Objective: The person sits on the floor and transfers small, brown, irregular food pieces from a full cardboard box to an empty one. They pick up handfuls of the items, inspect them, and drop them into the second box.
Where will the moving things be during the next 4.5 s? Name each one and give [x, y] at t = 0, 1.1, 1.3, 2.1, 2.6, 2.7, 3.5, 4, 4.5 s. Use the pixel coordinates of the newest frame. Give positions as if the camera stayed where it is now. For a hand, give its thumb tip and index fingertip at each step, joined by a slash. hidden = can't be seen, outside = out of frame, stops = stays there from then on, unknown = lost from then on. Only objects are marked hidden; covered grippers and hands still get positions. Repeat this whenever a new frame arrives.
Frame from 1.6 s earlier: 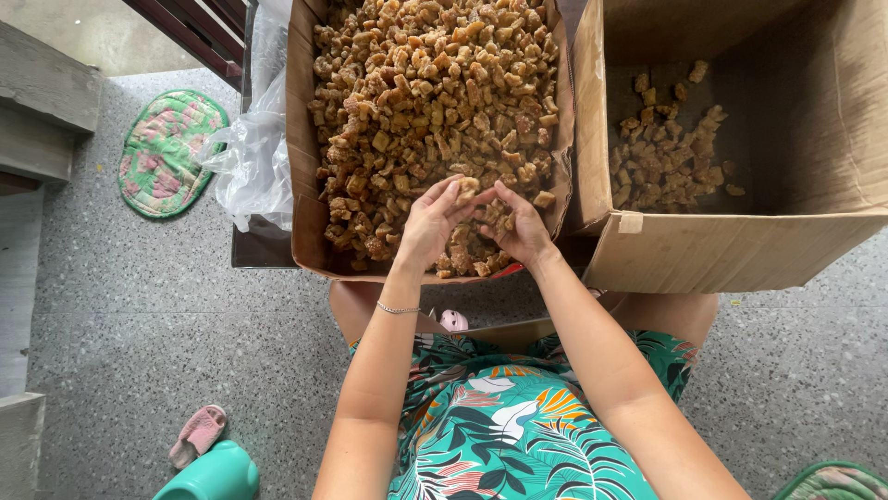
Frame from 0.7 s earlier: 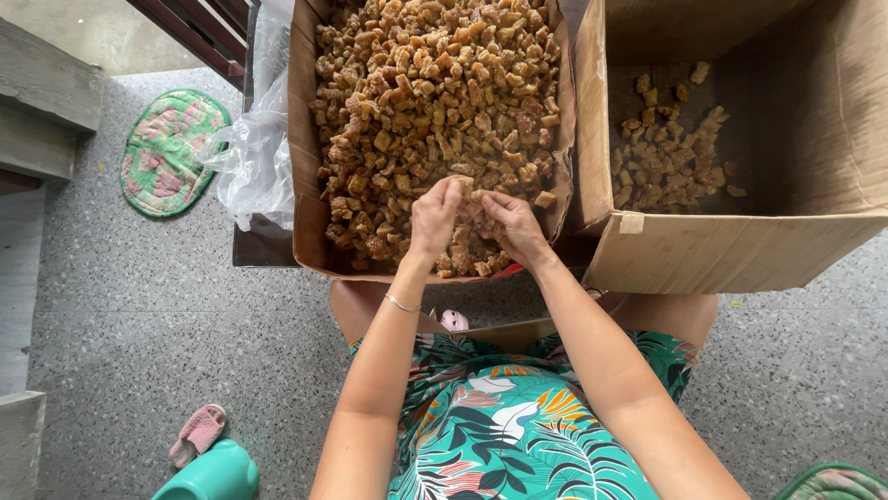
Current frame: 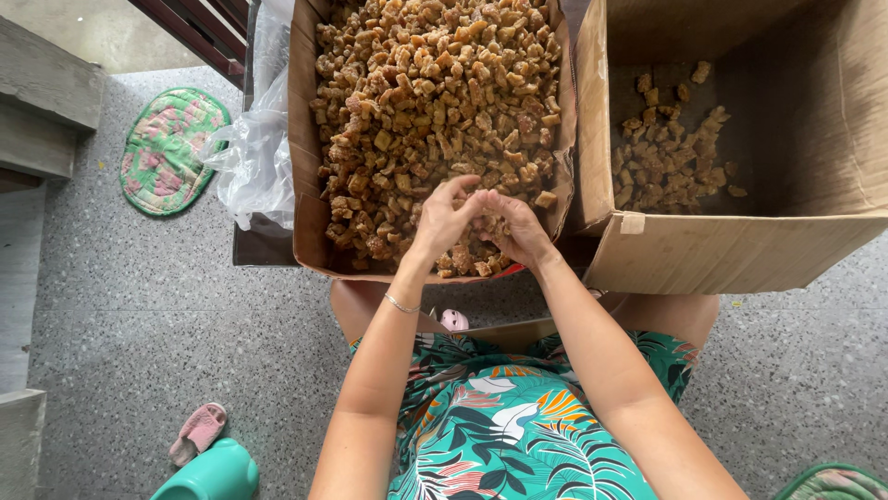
handful of brown food pieces: [491, 222] [507, 204] [507, 202] [482, 210] [494, 210] [490, 216] [489, 214] [495, 209] [482, 208]
left hand: [481, 197]/[472, 183] [437, 167]/[439, 151] [449, 218]/[446, 192] [462, 187]/[470, 191] [446, 179]/[458, 189] [442, 187]/[456, 185] [475, 197]/[481, 183] [446, 178]/[473, 180] [467, 195]/[463, 178]
right hand: [493, 192]/[476, 200] [520, 174]/[510, 179] [526, 174]/[512, 179] [488, 193]/[475, 194] [504, 186]/[492, 189] [500, 185]/[484, 194] [513, 180]/[475, 189] [517, 175]/[494, 184] [486, 196]/[479, 187]

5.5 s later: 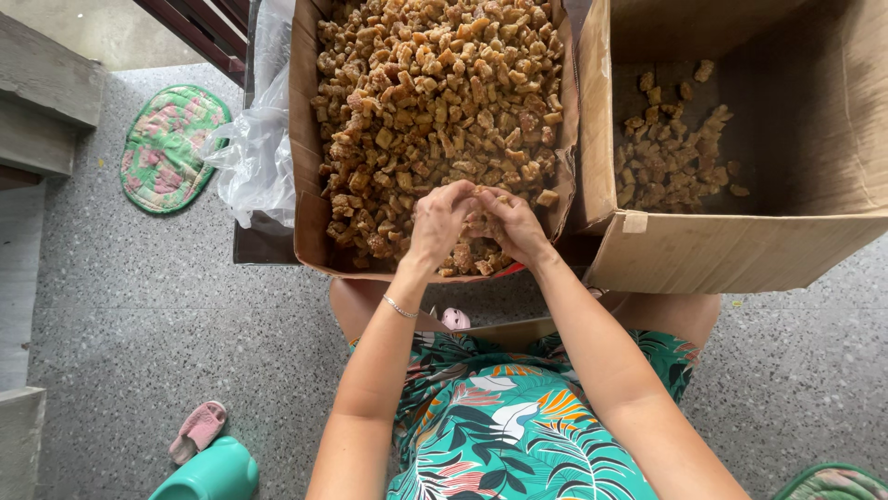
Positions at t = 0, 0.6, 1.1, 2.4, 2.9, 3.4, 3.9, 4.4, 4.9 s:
handful of brown food pieces: [480, 212] [487, 206] [486, 209] [481, 209] [491, 204] [512, 210] [514, 197] hidden hidden
left hand: [472, 198]/[474, 187] [471, 187]/[470, 179] [476, 184]/[475, 181] [470, 180]/[456, 189] [470, 186]/[471, 187] [505, 208]/[514, 191] [428, 197]/[429, 178] [496, 218]/[470, 150] [480, 239]/[475, 192]
right hand: [485, 193]/[472, 192] [494, 185]/[479, 184] [492, 189]/[478, 193] [491, 189]/[482, 195] [501, 185]/[488, 188] [522, 172]/[496, 173] [515, 164]/[502, 175] [691, 122]/[725, 95] [589, 118]/[587, 110]

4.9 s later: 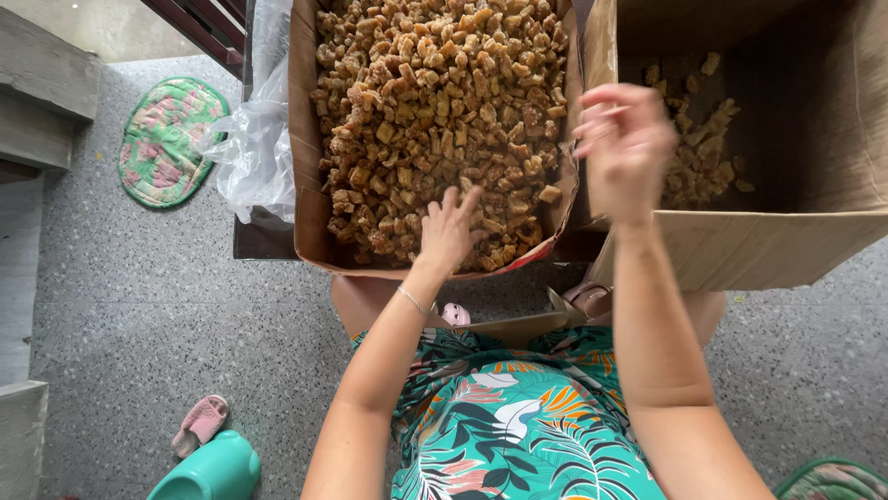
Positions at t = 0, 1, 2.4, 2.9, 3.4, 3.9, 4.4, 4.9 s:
handful of brown food pieces: hidden [496, 188] [507, 189] [512, 187] [515, 190] [492, 201] [488, 203] [507, 197]
left hand: [482, 234]/[477, 187] [480, 152]/[489, 135] [497, 149]/[509, 144] [480, 162]/[484, 145] [464, 239]/[466, 230] [476, 185]/[471, 180] [465, 177]/[474, 180] [490, 194]/[490, 174]
right hand: [594, 112]/[592, 104] [528, 158]/[489, 161] [545, 156]/[497, 157] [553, 151]/[508, 151] [532, 157]/[513, 158] [493, 177]/[478, 179] [489, 185]/[481, 183] [521, 161]/[500, 165]

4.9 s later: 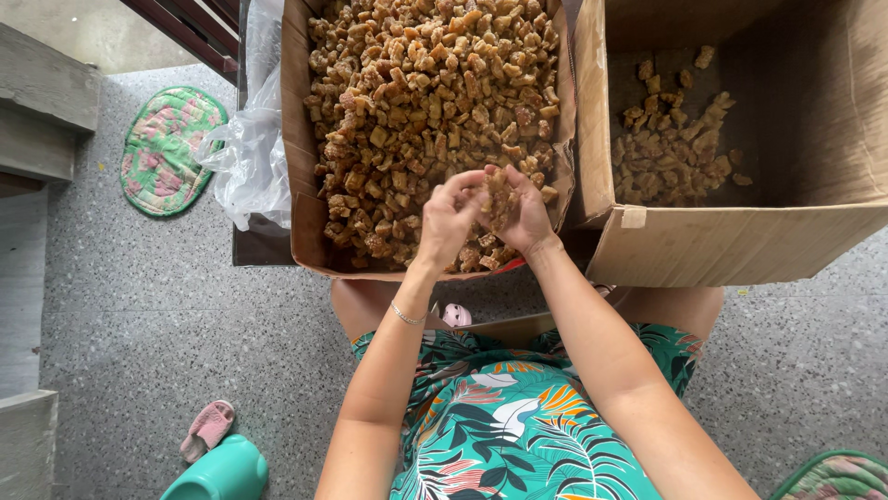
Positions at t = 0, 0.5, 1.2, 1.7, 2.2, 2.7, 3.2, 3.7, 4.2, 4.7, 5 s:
handful of brown food pieces: [498, 201] [485, 205] [496, 197] [506, 193] [504, 194] [504, 189] [636, 104] hidden hidden hidden hidden
clump of brown food pieces: hidden hidden hidden hidden hidden [443, 190] [464, 210] [467, 212] [466, 212] [470, 212] [473, 206]
left hand: [481, 199]/[481, 179] [465, 184]/[467, 171] [475, 184]/[475, 174] [364, 189]/[330, 174] [399, 210]/[382, 182] [446, 194]/[437, 166] [455, 208]/[458, 186] [453, 205]/[461, 188] [446, 201]/[459, 194] [472, 216]/[469, 204] [459, 200]/[469, 193]
right hand: [511, 165]/[490, 170] [503, 169]/[474, 180] [505, 167]/[487, 167] [531, 158]/[502, 162] [526, 161]/[502, 163] [539, 158]/[501, 154] [637, 90]/[644, 67] [563, 125]/[563, 114] [471, 221]/[463, 198] [472, 218]/[469, 192] [489, 204]/[477, 187]

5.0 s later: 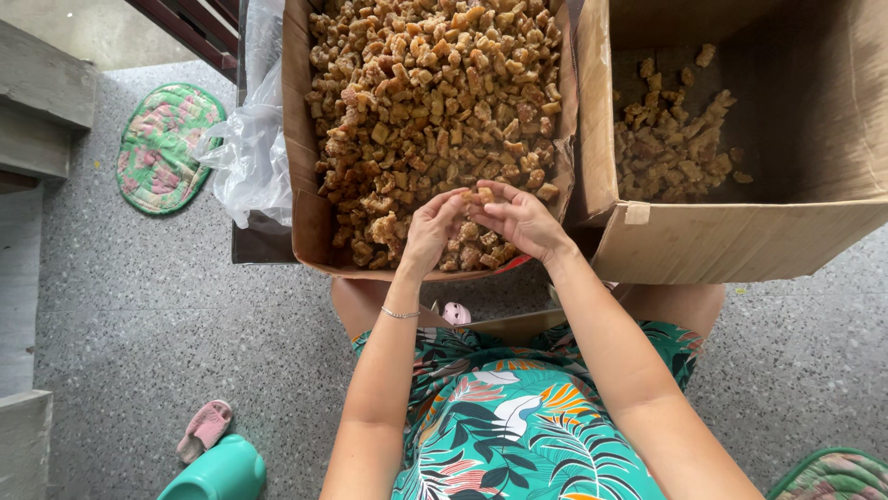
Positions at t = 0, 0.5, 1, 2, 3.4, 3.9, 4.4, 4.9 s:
clump of brown food pieces: [475, 203] [484, 195] [480, 199] [497, 190] [514, 193] [493, 205] [497, 200] [506, 200]
left hand: [460, 197]/[470, 190] [459, 190]/[474, 178] [461, 185]/[468, 190] [470, 185]/[464, 180] [416, 171]/[428, 168] [475, 167]/[486, 170] [487, 203]/[485, 189] [455, 185]/[457, 163]
right hand: [491, 201]/[479, 183] [506, 171]/[493, 182] [485, 190]/[475, 189] [520, 166]/[495, 165] [533, 161]/[508, 168] [490, 186]/[480, 173] [504, 176]/[495, 175] [513, 164]/[493, 168]

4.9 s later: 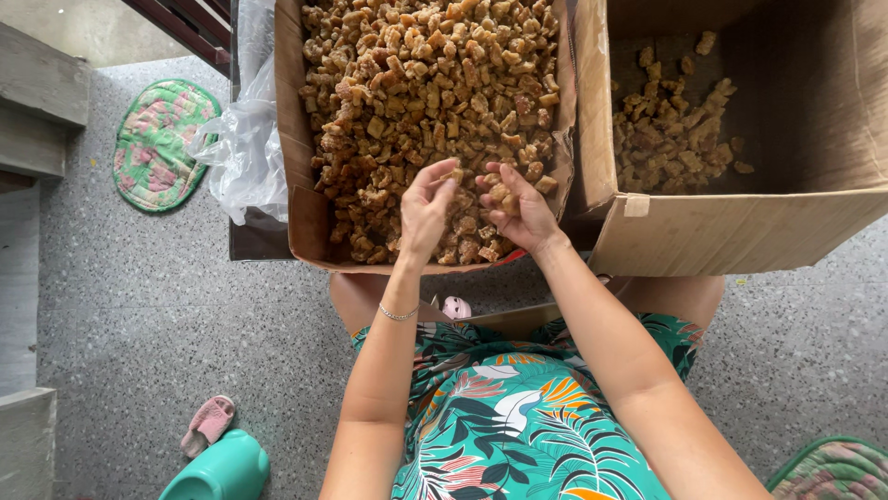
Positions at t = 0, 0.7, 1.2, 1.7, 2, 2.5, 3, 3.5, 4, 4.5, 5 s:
small handful of brown food pieces: hidden hidden hidden [468, 211] [478, 201] [513, 193] [496, 206] [464, 207] [476, 201] [495, 203] [477, 206]
left hand: [452, 182]/[453, 160] [483, 241]/[489, 209] [441, 236]/[440, 225] [446, 181]/[459, 167] [458, 191]/[458, 168] [470, 231]/[479, 211] [436, 195]/[443, 181] [457, 209]/[446, 190] [424, 180]/[442, 192] [448, 192]/[456, 166] [452, 187]/[458, 184]
right hand: [510, 160]/[490, 165] [644, 102]/[653, 91] [475, 182]/[471, 177] [485, 175]/[456, 187] [496, 171]/[461, 184] [519, 161]/[505, 167] [493, 174]/[479, 184] [467, 195]/[459, 188] [480, 188]/[469, 178] [505, 166]/[486, 176] [474, 195]/[465, 189]

